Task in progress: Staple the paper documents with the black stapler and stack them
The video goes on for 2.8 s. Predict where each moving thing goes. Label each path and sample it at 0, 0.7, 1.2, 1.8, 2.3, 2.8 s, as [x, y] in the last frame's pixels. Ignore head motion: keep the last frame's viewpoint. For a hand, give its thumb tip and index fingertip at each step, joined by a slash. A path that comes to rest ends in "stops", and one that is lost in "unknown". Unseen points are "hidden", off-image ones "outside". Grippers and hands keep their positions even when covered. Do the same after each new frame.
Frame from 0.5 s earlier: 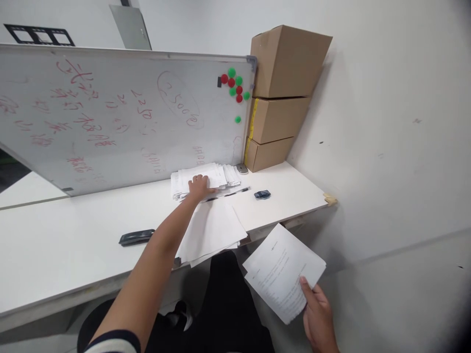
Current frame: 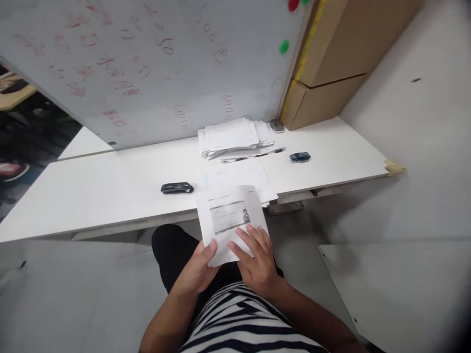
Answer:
bunch of printed paper sheets: [232, 222] [228, 220] [221, 188] [243, 185] [218, 195] [208, 202]
left hand: [212, 235]/[233, 225] [200, 232]/[197, 232] [205, 192]/[207, 191] [187, 189]/[181, 177] [185, 189]/[181, 182] [187, 192]/[183, 183]
right hand: [244, 254]/[230, 244] [240, 225]/[243, 199] [236, 190]/[232, 185] [258, 190]/[260, 186] [228, 195]/[231, 192] [218, 198]/[221, 196]

